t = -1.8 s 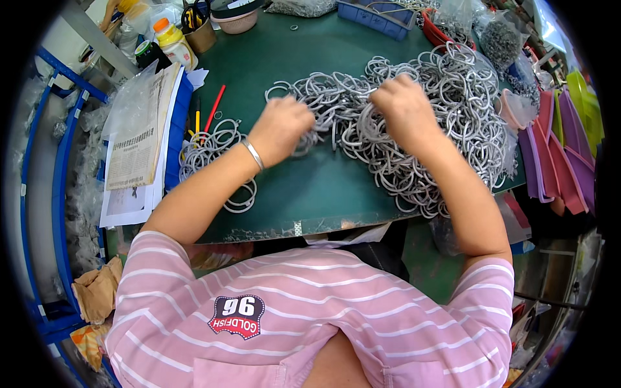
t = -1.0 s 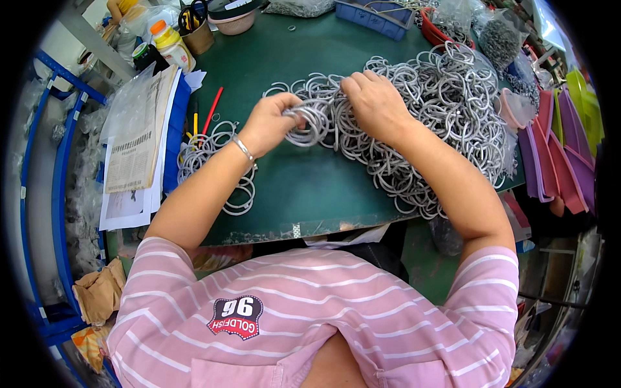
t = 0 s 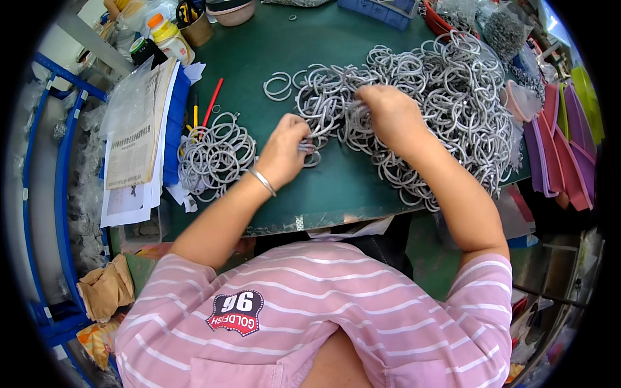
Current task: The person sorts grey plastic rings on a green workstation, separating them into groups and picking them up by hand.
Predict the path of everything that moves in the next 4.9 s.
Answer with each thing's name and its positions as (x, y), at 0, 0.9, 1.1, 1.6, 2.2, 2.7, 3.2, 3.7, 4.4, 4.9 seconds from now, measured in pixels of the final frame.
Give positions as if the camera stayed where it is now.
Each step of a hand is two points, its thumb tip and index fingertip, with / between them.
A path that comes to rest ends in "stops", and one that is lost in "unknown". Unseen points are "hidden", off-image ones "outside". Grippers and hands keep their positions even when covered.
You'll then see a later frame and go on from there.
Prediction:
small bunch of grey rings: (311, 150) (300, 161) (298, 165) (306, 172) (321, 182) (329, 169) (308, 162) (314, 170) (313, 174) (309, 165)
thick bunch of grey rings: (361, 118) (394, 170) (339, 173) (372, 142) (359, 141) (381, 117) (382, 119) (365, 152) (396, 106) (354, 164)
left hand: (308, 148)/(306, 136) (293, 147)/(299, 131) (292, 149)/(293, 130) (308, 163)/(301, 149) (315, 171)/(311, 162) (328, 160)/(330, 142) (314, 153)/(310, 144) (320, 173)/(318, 149) (320, 173)/(318, 153) (315, 162)/(314, 146)
right hand: (371, 104)/(362, 96) (362, 133)/(368, 141) (341, 144)/(352, 126) (380, 128)/(373, 123) (371, 123)/(370, 120) (384, 107)/(384, 108) (390, 115)/(383, 116) (383, 144)/(379, 131) (392, 98)/(382, 81) (347, 149)/(338, 141)

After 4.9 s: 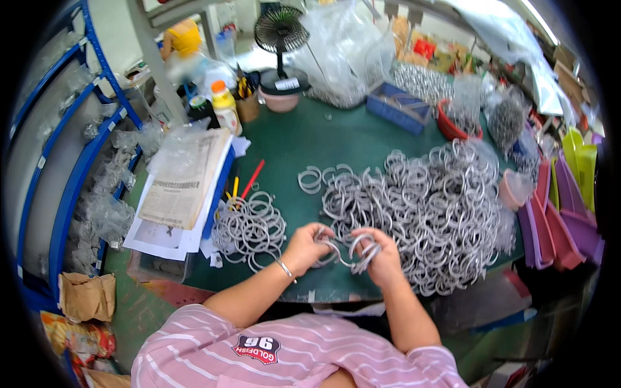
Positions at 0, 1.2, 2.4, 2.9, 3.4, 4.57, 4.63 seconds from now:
small bunch of grey rings: (326, 249) (327, 268) hidden hidden hidden hidden hidden
thick bunch of grey rings: (364, 252) (384, 320) hidden hidden hidden hidden hidden
large tangled heap of grey rings: (427, 213) (427, 213) (427, 213) (427, 213) (427, 213) (416, 208) (416, 206)
translucent plastic bag: (351, 309) (351, 309) (354, 315) (322, 312) hidden (356, 301) (356, 301)
left hand: (331, 248)/(332, 234) (329, 256)/(331, 246) (343, 327)/(348, 318) outside unknown
right hand: (360, 240)/(354, 233) (378, 322)/(371, 313) (372, 271)/(364, 271) (337, 319)/(340, 316) (335, 196)/(334, 192) (329, 180)/(332, 173) (333, 181)/(337, 173)

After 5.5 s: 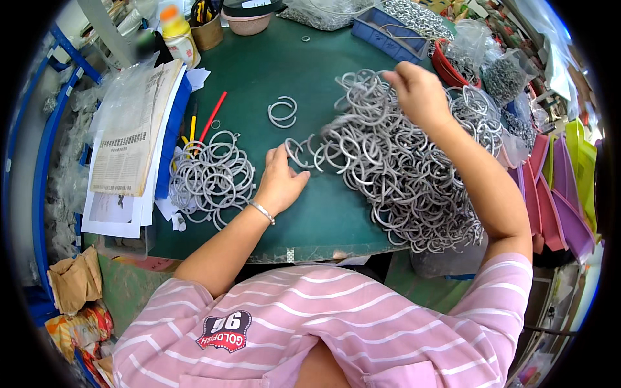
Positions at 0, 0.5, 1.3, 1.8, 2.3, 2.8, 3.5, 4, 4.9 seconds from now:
large tangled heap of grey rings: (417, 155) (415, 158) (429, 165) (422, 161) stops
left hand: (304, 174)/(288, 146) (302, 175)/(282, 140) (354, 159)/(357, 153) (324, 149)/(317, 119) (328, 140)/(316, 127) (307, 94)/(308, 101) (309, 121)/(307, 118) (302, 118)/(300, 119) (307, 110)/(307, 114)
right hand: (378, 94)/(387, 96) (371, 133)/(372, 130) (360, 122)/(357, 113) (378, 91)/(377, 91) (344, 113)/(344, 107) (344, 124)/(345, 114) (379, 100)/(388, 102) (334, 128)/(333, 120) (349, 126)/(341, 121)

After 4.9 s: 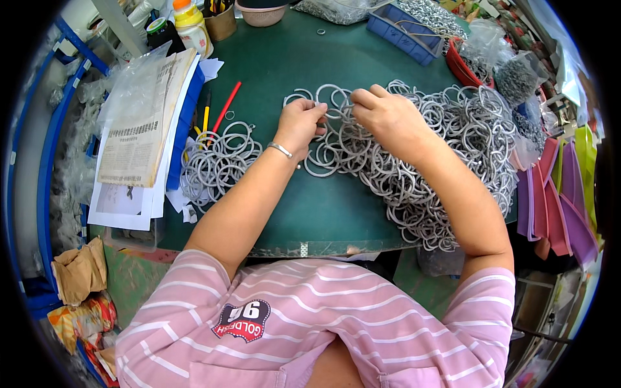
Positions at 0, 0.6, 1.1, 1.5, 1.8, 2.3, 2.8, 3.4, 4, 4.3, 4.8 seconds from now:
bunch of open grey rings: hidden (348, 128) (351, 131) (357, 168) hidden hidden hidden hidden (369, 180) (390, 186) (388, 197)
small bunch of open grey rings: (330, 101) (331, 106) (331, 111) (332, 115) (338, 126) (330, 127) (322, 129) (312, 109) (313, 133) (314, 149) (314, 172)
left hand: (325, 103)/(324, 108) (328, 120)/(330, 126) (338, 113)/(336, 117) (334, 118)/(327, 103) (325, 120)/(325, 110) (337, 122)/(336, 105) (303, 118)/(311, 117) (300, 107)/(300, 97) (301, 170)/(300, 150) (320, 175)/(319, 166) (314, 179)/(308, 174)
right hand: (368, 122)/(361, 116) (355, 129)/(350, 124) (345, 110)/(351, 115) (356, 150)/(355, 138) (331, 171)/(324, 163) (341, 160)/(340, 145) (334, 158)/(333, 157) (359, 145)/(349, 140) (378, 175)/(377, 169) (394, 180)/(392, 172) (386, 191)/(389, 190)

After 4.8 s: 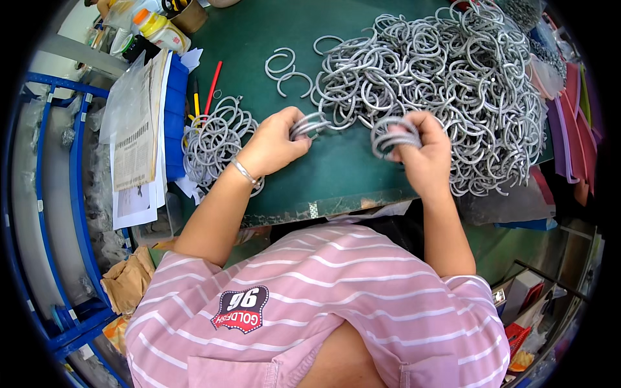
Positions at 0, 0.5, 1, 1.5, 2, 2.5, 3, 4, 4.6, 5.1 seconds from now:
bunch of open grey rings: (394, 137) (370, 168) (338, 134) (344, 113) (397, 79) (347, 129) (344, 197) (297, 141) hidden hidden
small bunch of open grey rings: (310, 125) (337, 119) (314, 94) (298, 95) (283, 106) (294, 90) (285, 87) (286, 105) (312, 116) (316, 118)
left hand: (310, 133)/(303, 129) (338, 109)/(328, 111) (302, 77)/(306, 75) (286, 100)/(283, 85) (279, 102)/(281, 91) (288, 85)/(285, 77) (284, 85)/(282, 63) (289, 99)/(282, 87) (317, 127)/(305, 99) (319, 115)/(321, 96)
right hand: (390, 130)/(394, 128) (370, 166)/(378, 158) (350, 128)/(343, 115) (355, 106)/(351, 105) (397, 80)/(396, 62) (351, 129)/(339, 125) (355, 188)/(336, 184) (313, 136)/(307, 125) (332, 119)/(340, 107) (330, 98)/(333, 78)

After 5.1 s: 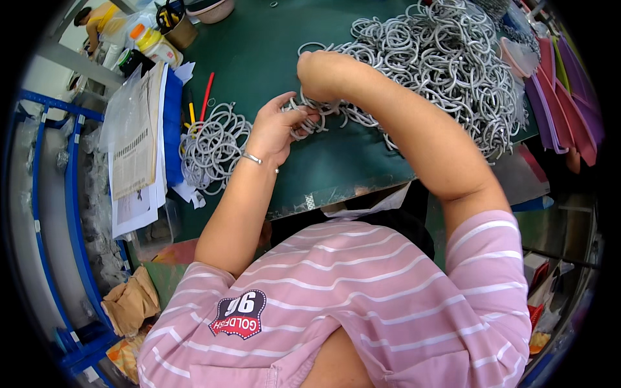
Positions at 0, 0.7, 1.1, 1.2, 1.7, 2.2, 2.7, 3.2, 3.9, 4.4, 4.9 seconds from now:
bunch of open grey rings: hidden (313, 131) (324, 124) (326, 123) (317, 129) (356, 175) (378, 200) hidden hidden hidden hidden
small bunch of open grey rings: (304, 117) (304, 146) (312, 144) (313, 144) (310, 151) (323, 180) (361, 206) hidden hidden hidden hidden
single open grey ring: hidden hidden hidden hidden hidden (333, 127) (333, 127) (333, 127) (315, 171) (310, 147) (306, 124)
translucent plastic bag: (367, 205) (367, 205) (367, 205) (367, 205) (367, 205) (367, 205) (371, 216) (377, 215) (364, 205) stops
left hand: (306, 113)/(307, 97) (305, 152)/(291, 127) (308, 146)/(289, 132) (311, 141)/(290, 125) (306, 148)/(300, 136) (332, 169)/(329, 158) (362, 186)/(369, 188) (368, 227)/(366, 219) (312, 153)/(306, 150) (316, 80)/(307, 75) (328, 77)/(317, 79)
right hand: (315, 97)/(316, 79) (328, 116)/(324, 104) (335, 122)/(327, 111) (334, 106)/(324, 93) (330, 125)/(323, 118) (360, 170)/(342, 159) (379, 183)/(370, 188) (386, 222)/(398, 219) (343, 76)/(349, 76) (370, 89)/(366, 85) (356, 139)/(355, 138)

